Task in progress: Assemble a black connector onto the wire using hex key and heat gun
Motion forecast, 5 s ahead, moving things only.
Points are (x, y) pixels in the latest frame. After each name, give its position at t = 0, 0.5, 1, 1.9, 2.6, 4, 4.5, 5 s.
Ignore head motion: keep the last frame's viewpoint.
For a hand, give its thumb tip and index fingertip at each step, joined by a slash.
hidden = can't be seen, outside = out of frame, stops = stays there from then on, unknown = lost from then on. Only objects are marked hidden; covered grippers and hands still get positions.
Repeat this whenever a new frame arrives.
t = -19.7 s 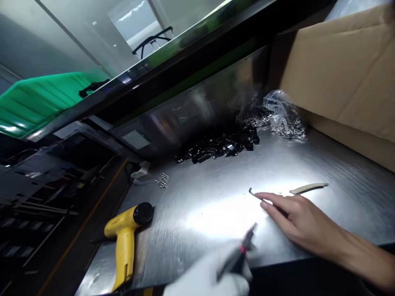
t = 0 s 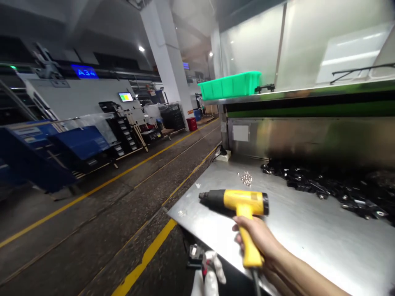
small metal hex key: hidden hidden outside (327, 261) (322, 259) (308, 261) (308, 266) (311, 265)
red and black handled pliers: (204, 269) hidden hidden outside outside hidden hidden outside
yellow heat gun: (242, 206) (218, 192) (214, 187) stops
black connector: (196, 252) hidden hidden (296, 270) (292, 271) hidden hidden (290, 276)
right hand: (234, 217)/(234, 225) (203, 203)/(210, 208) outside (342, 279)/(321, 252) (337, 274)/(315, 257) (324, 289)/(309, 258) outside/(311, 264) (322, 286)/(308, 261)

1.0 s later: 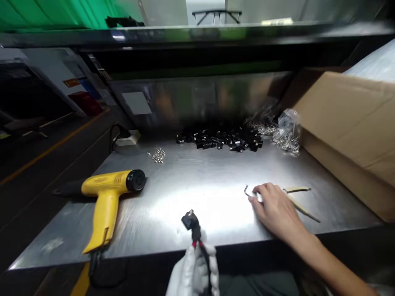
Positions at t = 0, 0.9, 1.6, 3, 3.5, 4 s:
small metal hex key: (248, 195) (210, 206) (208, 205) (200, 214) stops
right hand: (251, 195)/(253, 193) (218, 212)/(207, 201) (215, 211)/(204, 208) (209, 228)/(201, 211) (207, 235)/(202, 214) (207, 227)/(200, 214)

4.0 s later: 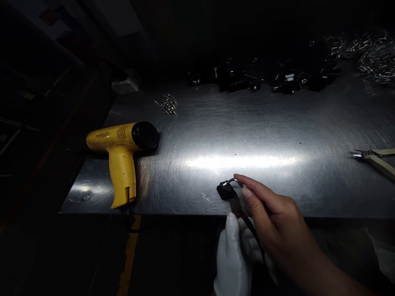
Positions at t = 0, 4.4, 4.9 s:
small metal hex key: (237, 181) (236, 163) (248, 173)
right hand: (246, 196)/(234, 178) (247, 162)/(232, 167) (264, 175)/(261, 192)

